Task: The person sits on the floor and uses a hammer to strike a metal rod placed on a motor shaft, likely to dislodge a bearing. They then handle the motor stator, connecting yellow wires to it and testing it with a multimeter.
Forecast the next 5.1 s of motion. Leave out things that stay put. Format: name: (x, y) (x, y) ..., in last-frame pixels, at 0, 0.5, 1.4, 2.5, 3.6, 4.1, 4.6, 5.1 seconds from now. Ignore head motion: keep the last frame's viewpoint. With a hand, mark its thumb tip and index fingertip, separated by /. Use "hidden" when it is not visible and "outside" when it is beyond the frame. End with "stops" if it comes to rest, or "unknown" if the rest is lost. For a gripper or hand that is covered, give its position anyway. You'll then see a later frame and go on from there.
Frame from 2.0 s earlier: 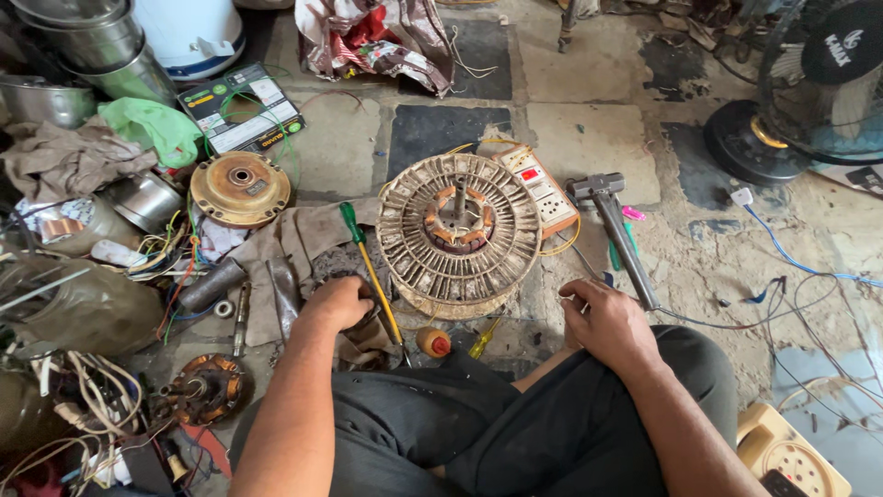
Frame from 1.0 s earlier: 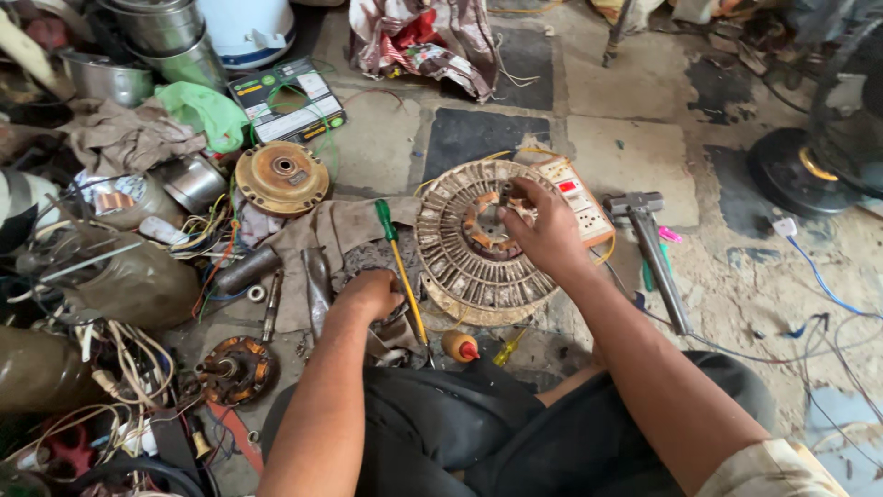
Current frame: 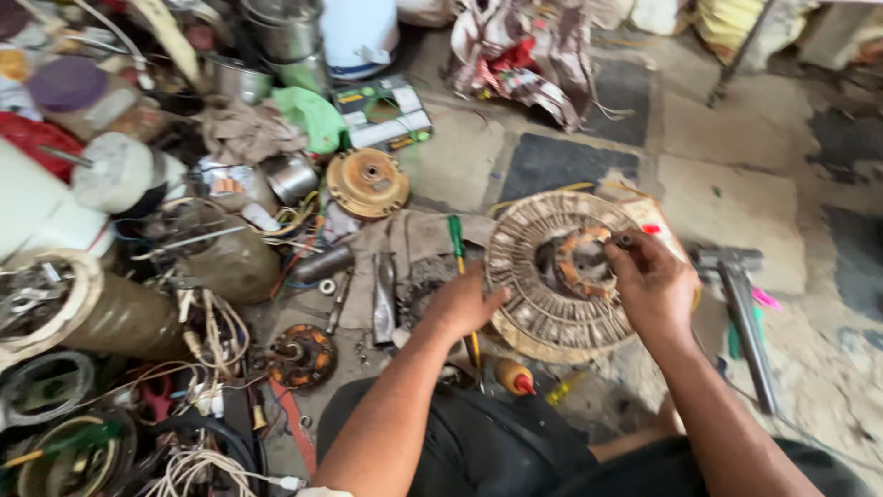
left hand: (505, 290)/(482, 265) (512, 295)/(489, 274) (569, 266)/(567, 257) (578, 272)/(581, 255) (592, 310)/(594, 298) (597, 286)/(591, 277) (536, 231)/(537, 223) (561, 285)/(570, 265)
right hand: (610, 252)/(619, 238) (596, 248)/(606, 234) (635, 285)/(631, 268) (615, 274)/(616, 276) (631, 267)/(633, 266) (634, 266)/(634, 267) (653, 259)/(647, 271) (589, 302)/(594, 300)

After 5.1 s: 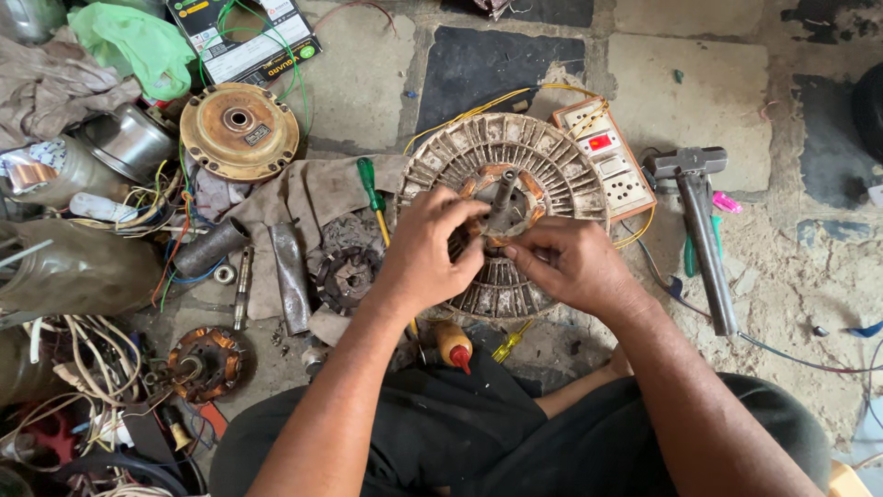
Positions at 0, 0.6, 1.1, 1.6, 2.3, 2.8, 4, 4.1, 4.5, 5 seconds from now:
copper-wound stator with steel shaft: (502, 207) (505, 204) (503, 200) (505, 202) (512, 200) (500, 189) stops
left hand: (474, 240)/(481, 212) (477, 223)/(472, 217) (470, 220)/(465, 214) (477, 230)/(474, 213) (505, 235)/(502, 221) (363, 190)/(334, 163) (335, 312)/(332, 302) (322, 307)/(322, 296) (347, 315)/(347, 309) (356, 311)/(359, 301)
right hand: (509, 254)/(517, 248) (503, 246)/(503, 218) (500, 232)/(503, 224) (524, 233)/(522, 232) (526, 228)/(530, 213) (683, 205)/(691, 197) unknown

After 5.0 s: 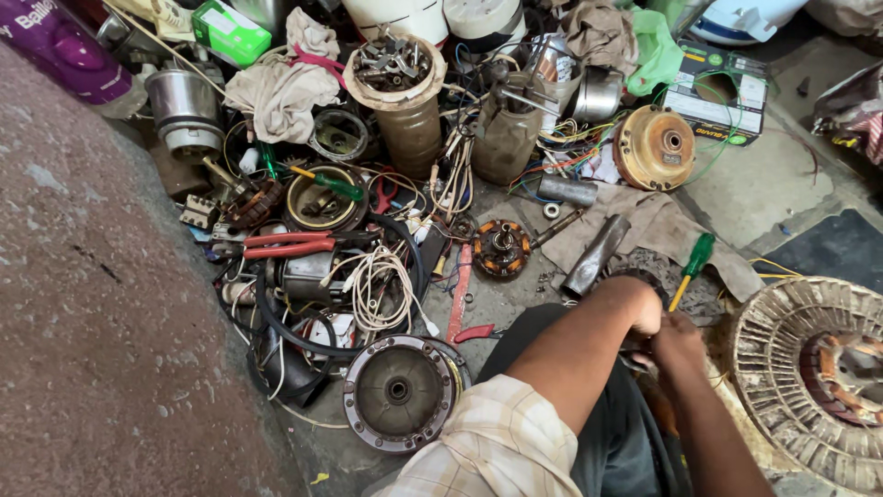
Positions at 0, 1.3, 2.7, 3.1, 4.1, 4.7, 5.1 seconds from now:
yellow twin wire lead with plug: (773, 266) (773, 266) (773, 266) (773, 266) (688, 394) (679, 378) (707, 408)
left hand: (640, 324)/(639, 319) (605, 274)/(601, 263) (616, 289)/(613, 284) (656, 285)/(657, 280) (743, 361)/(729, 361) (703, 285)/(704, 285) (686, 273)/(691, 278)
right hand: (654, 316)/(647, 318) outside outside (765, 454)/(763, 410) (749, 444)/(752, 440) (758, 461)/(777, 456) outside

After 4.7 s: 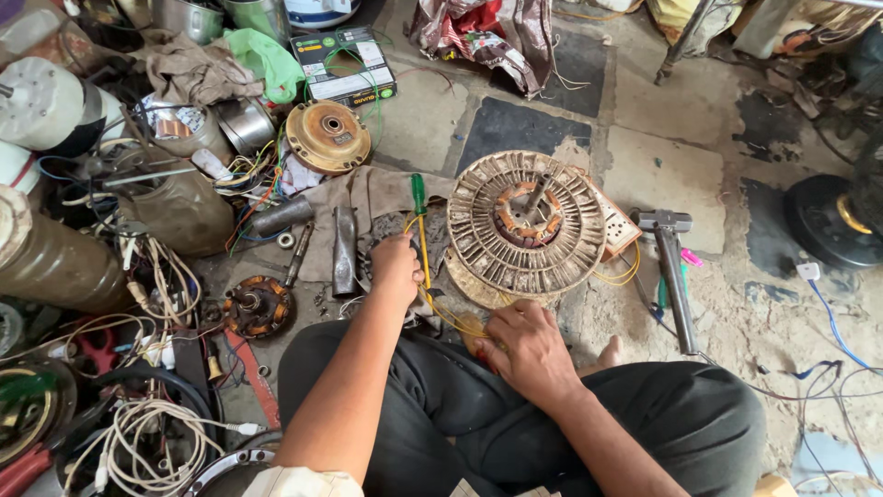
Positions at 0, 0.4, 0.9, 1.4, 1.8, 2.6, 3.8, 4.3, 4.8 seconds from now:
yellow twin wire lead with plug: (444, 312) (473, 317) (587, 313) (468, 354) (427, 281) (425, 275) (414, 270) stops
oil bottle with red nozzle: (477, 342) (477, 342) (477, 342) (480, 334) (482, 327) (481, 345) (588, 333) stops
left hand: (408, 234)/(410, 233) (399, 231)/(405, 232) (450, 275)/(454, 283) (486, 261)/(499, 286) (369, 189)/(391, 188) (362, 192)/(373, 197) (410, 205)/(414, 205) (415, 203)/(418, 204) (418, 203)/(421, 203)
right hand: (481, 346)/(489, 331) (534, 343)/(537, 326) (705, 266)/(703, 256) (543, 331)/(530, 327) (478, 369)/(480, 326) (494, 363)/(507, 342) (593, 259)/(595, 250) (666, 239)/(673, 239) (655, 282)/(655, 273)

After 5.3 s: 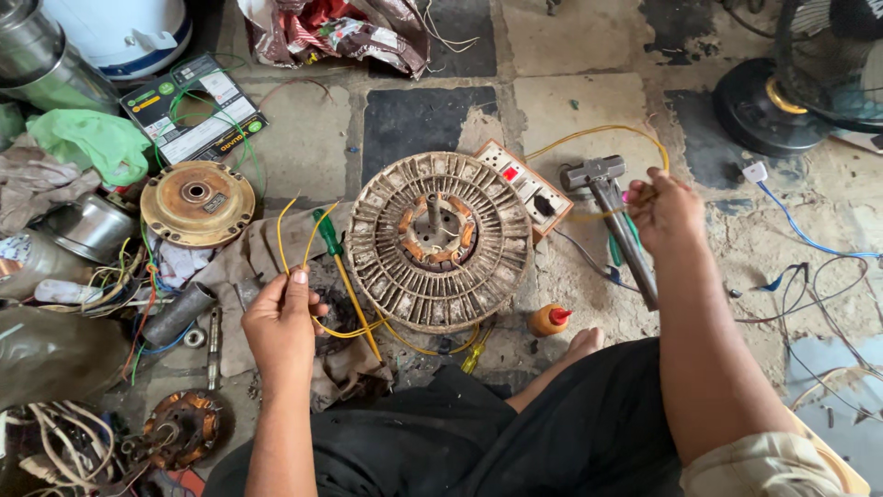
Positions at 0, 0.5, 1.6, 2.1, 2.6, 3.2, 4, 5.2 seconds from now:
yellow twin wire lead with plug: (345, 334) (344, 334) (348, 334) (343, 334) (407, 345) (414, 367) stops
left hand: (299, 274)/(308, 269) (300, 276)/(308, 270) (303, 275)/(303, 279) (301, 276)/(297, 280) (406, 349)/(396, 357) (361, 311)/(368, 295) (362, 299)/(366, 273) (358, 298)/(362, 275)
right hand: (653, 176)/(647, 171) (539, 207)/(566, 172) (545, 203)/(558, 196) (541, 194)/(553, 182) (429, 360)/(414, 350) (513, 280)/(498, 280) (514, 275)/(507, 272) (506, 270)/(506, 263)

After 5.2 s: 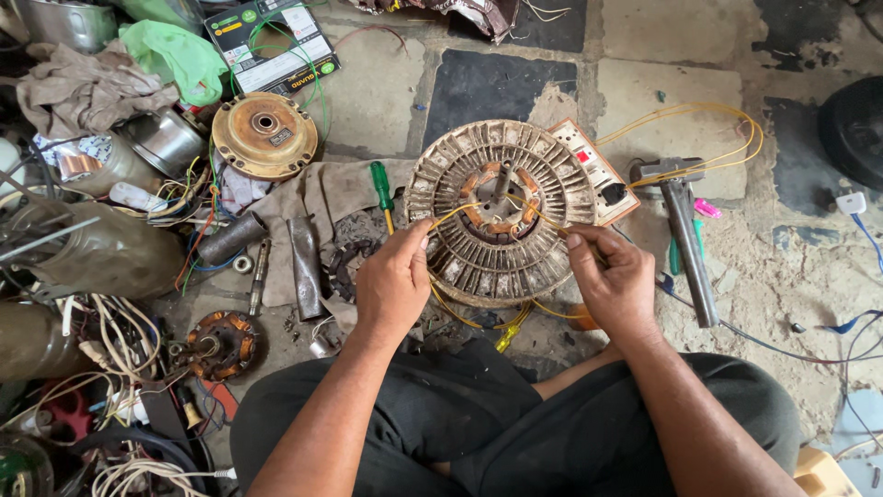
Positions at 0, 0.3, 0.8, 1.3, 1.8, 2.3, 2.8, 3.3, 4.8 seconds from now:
right hand: (572, 240)/(571, 234) (575, 239)/(573, 234) (575, 239)/(574, 234) (579, 240)/(578, 234) (580, 241)/(580, 235) (601, 239)/(591, 232) (633, 240)/(619, 232) (625, 254)/(606, 248) (628, 255)/(611, 250)

